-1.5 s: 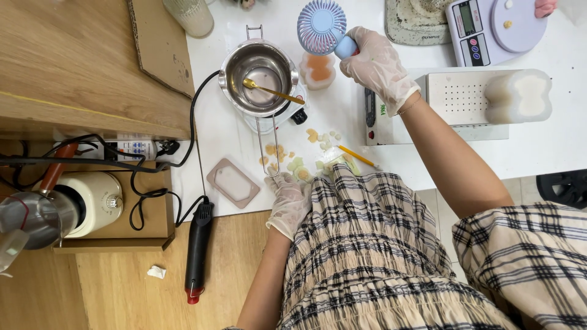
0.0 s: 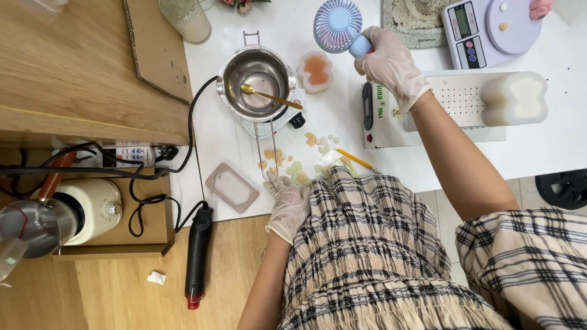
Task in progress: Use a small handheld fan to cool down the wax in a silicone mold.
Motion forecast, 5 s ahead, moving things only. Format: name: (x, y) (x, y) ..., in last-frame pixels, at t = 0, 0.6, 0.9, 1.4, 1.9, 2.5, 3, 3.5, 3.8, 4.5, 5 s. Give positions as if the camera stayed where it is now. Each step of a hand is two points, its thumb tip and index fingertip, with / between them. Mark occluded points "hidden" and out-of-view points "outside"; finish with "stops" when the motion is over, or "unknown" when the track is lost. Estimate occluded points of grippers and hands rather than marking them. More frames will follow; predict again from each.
small blue handheld fan: (343, 30) (343, 35) (330, 41) (329, 43) (353, 39) (348, 100) (339, 112) (342, 108) (344, 107) (370, 82) (360, 49)
left hand: (309, 189)/(283, 177) (309, 188)/(283, 175) (309, 189)/(285, 177) (309, 189)/(284, 177) (309, 188)/(284, 176) (310, 191)/(301, 189) (310, 189)/(295, 182) (310, 187)/(288, 180) (299, 182)/(279, 171) (327, 172)/(301, 147) (344, 139)/(328, 125)
right hand: (360, 64)/(360, 44) (361, 68)/(362, 46) (352, 72)/(350, 51) (349, 74)/(347, 52) (368, 73)/(367, 52) (359, 131)/(360, 106) (348, 142)/(353, 120) (346, 140)/(350, 119) (348, 139)/(351, 117) (369, 125)/(370, 105) (376, 87)/(372, 68)

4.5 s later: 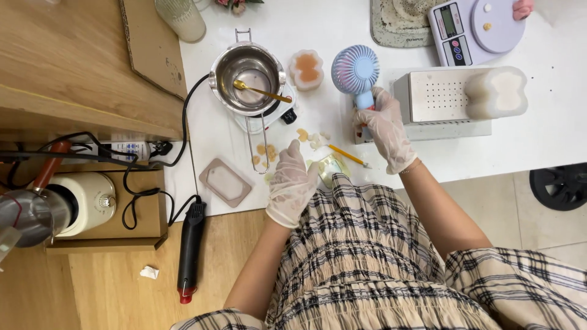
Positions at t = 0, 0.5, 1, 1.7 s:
small blue handheld fan: (358, 76) (348, 44) (346, 45) (326, 37)
left hand: (317, 164)/(292, 140) (335, 134)/(319, 121) (338, 126)/(325, 108) (326, 118)/(319, 107)
right hand: (357, 118)/(358, 99) (363, 81)/(360, 63) (369, 74)/(360, 59) (352, 62)/(344, 45)

